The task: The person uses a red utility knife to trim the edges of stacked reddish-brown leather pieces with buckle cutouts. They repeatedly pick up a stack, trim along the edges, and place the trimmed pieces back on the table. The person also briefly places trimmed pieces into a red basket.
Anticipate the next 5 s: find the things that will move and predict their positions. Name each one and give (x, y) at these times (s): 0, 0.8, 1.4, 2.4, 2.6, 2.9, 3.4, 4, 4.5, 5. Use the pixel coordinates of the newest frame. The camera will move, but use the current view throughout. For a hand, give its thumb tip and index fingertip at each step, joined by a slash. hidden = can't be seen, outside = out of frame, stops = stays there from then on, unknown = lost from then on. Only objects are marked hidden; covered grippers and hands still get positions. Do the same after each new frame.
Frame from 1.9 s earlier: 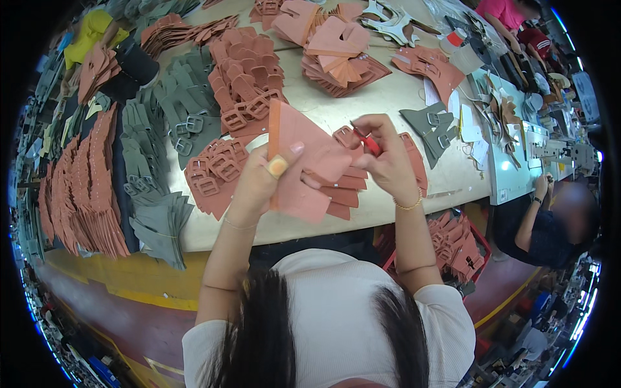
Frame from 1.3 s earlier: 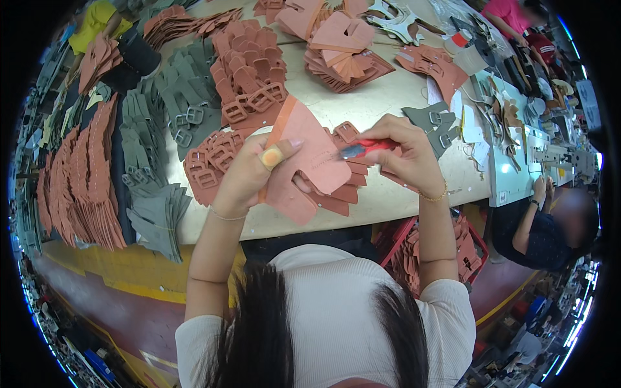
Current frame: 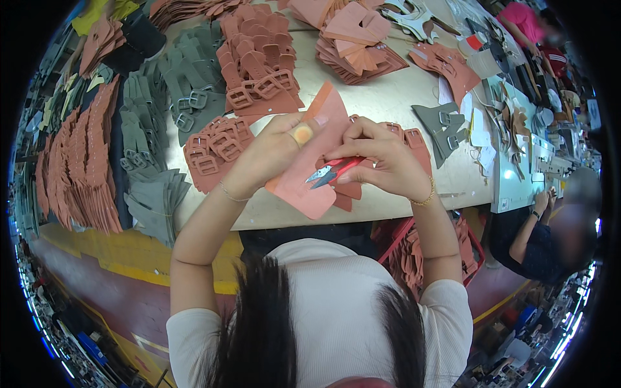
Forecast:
red thread snips: (333, 172) (351, 165) (454, 152) (430, 155) (440, 142) (375, 136) (358, 126) (349, 134) (316, 141) (309, 143)
reddish-brown leather piece with two buckles: (312, 155) (322, 154) (408, 150) (408, 150) (412, 142) (327, 135) (277, 134) (286, 143) (283, 147) (290, 151)
left hand: (324, 119)/(329, 134) (342, 120)/(341, 135) (360, 144)/(363, 118) (348, 174)/(352, 144) (345, 165)/(342, 140) (301, 135)/(315, 126) (251, 129)/(264, 109) (268, 137)/(280, 121) (268, 148)/(280, 132) (276, 153)/(285, 136)
right hand: (343, 183)/(334, 158) (355, 179)/(349, 159) (439, 145)/(441, 141) (427, 156)/(433, 154) (427, 142)/(436, 145) (357, 143)/(367, 140) (355, 132)/(353, 118) (339, 145)/(346, 126) (310, 150)/(319, 130) (304, 152)/(313, 131)

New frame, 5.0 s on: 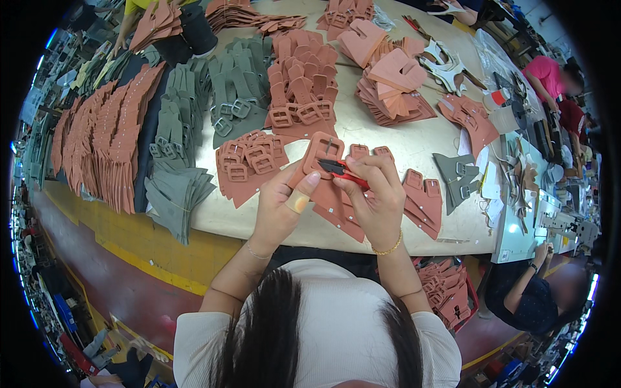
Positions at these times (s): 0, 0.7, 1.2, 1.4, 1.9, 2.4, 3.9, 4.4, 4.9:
red thread snips: (344, 173) (380, 173) (397, 162) (380, 161) (375, 160) (363, 169) (361, 159) (350, 161) (353, 161)
reddish-brown leather piece with two buckles: (324, 177) (336, 177) (317, 181) (315, 182) (302, 166) (292, 164) (312, 157) (303, 154) (300, 154)
left hand: (316, 175)/(324, 162) (312, 169)/(327, 156) (285, 150)/(313, 143) (282, 149)/(307, 137) (313, 160)/(325, 148) (310, 163)/(317, 160) (317, 157)/(325, 153) (305, 149)/(314, 144) (313, 152)/(317, 147)
right hand: (338, 180)/(350, 162) (342, 183)/(364, 157) (380, 154)/(376, 138) (354, 163)/(349, 148) (358, 163)/(367, 147) (339, 171)/(347, 154) (354, 163)/(358, 152) (347, 165)/(350, 158) (343, 164)/(350, 149)

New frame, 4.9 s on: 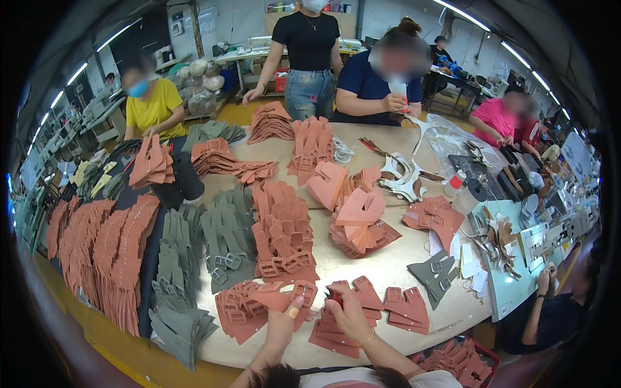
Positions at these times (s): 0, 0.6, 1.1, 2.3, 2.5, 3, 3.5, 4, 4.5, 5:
red thread snips: (335, 298) (333, 305) (336, 308) (327, 281) (328, 280) (334, 279) (349, 279) (370, 273) (350, 296) (356, 303)
reddish-brown leather piece with two buckles: (289, 298) (289, 306) (292, 309) (298, 280) (296, 280) (302, 283) (304, 279) (320, 285) (308, 292) (319, 304)
left hand: (300, 298)/(303, 292) (300, 304)/(301, 293) (301, 307)/(300, 298) (311, 278)/(312, 272) (309, 277)/(310, 271) (315, 283)/(314, 275) (312, 282)/(313, 275) (324, 286)/(328, 286) (326, 298)/(327, 298) (329, 313)/(322, 306)
right hand: (327, 302)/(330, 289) (323, 307)/(327, 293) (326, 312)/(332, 296) (319, 283)/(323, 272) (318, 283)/(323, 271) (324, 282)/(329, 270) (336, 281)/(346, 269) (359, 267)/(356, 270) (335, 297)/(340, 289) (340, 302)/(343, 297)

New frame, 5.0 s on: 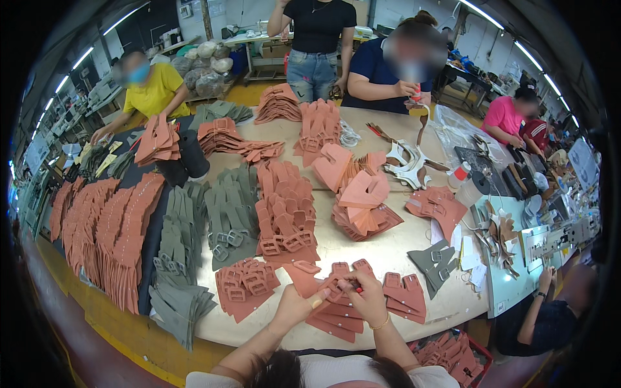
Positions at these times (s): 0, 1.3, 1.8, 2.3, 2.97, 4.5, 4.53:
red thread snips: (355, 285) (362, 276) (351, 273) (352, 278) (350, 273) (349, 232) (350, 232)
reddish-brown leather piece with two buckles: (318, 284) (316, 287) (310, 275) (311, 276) (305, 270) (311, 230) (311, 227)
left hand: (327, 294)/(321, 286) (317, 288)/(321, 281) (312, 277)/(314, 270) (315, 281)/(315, 271) (315, 273)/(310, 259) (333, 241)/(330, 231) (334, 240)/(331, 231)
right hand: (339, 283)/(342, 278) (350, 277)/(360, 267) (343, 275)/(348, 265) (341, 278)/(347, 266) (337, 274)/(343, 260) (348, 241)/(354, 224) (349, 240)/(354, 224)

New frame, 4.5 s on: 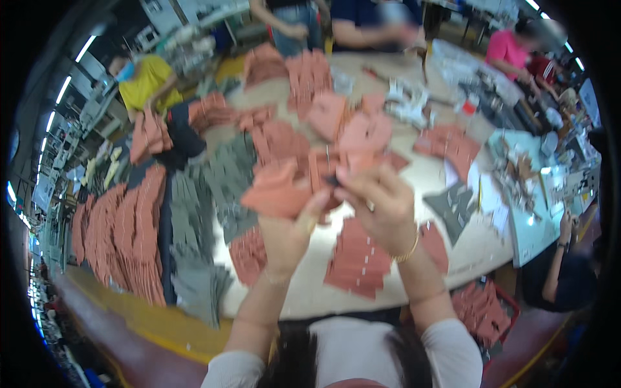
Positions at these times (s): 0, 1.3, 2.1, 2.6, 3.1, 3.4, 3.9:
red thread snips: (342, 182) (369, 207) (383, 198) (364, 220) (376, 217) (358, 234) (365, 224)
reddish-brown leather piece with two buckles: (296, 184) (319, 213) (341, 231) (327, 230) (336, 243) (321, 239) (325, 237)
left hand: (323, 194)/(320, 184) (324, 215)/(333, 214) (326, 252)/(308, 216) (321, 237)/(328, 239) (331, 244)/(334, 237) (309, 236)/(315, 225) (335, 250)/(331, 232)
right hand: (343, 191)/(344, 173) (346, 206)/(353, 209) (364, 199)/(366, 196) (341, 230)/(348, 208) (357, 217)/(356, 216) (342, 250)/(340, 225) (348, 226)/(347, 223)

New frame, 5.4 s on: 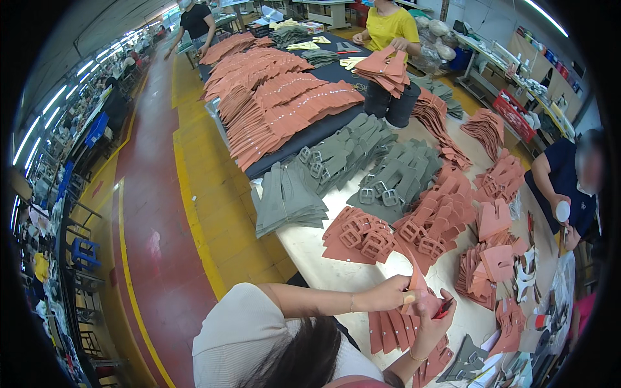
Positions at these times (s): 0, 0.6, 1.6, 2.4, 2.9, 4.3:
red thread snips: (442, 310) (447, 312) (441, 317) (442, 309) (447, 306) (433, 320)
left hand: (421, 296)/(424, 295) (422, 298)/(419, 297) (420, 273)/(422, 271) (422, 297)/(416, 294) (427, 287)/(414, 296) (416, 309)/(422, 297)
right hand: (422, 304)/(440, 293) (442, 300)/(440, 299) (433, 309)/(434, 297) (426, 300)/(436, 295) (442, 294)/(439, 295) (430, 318)/(430, 315)

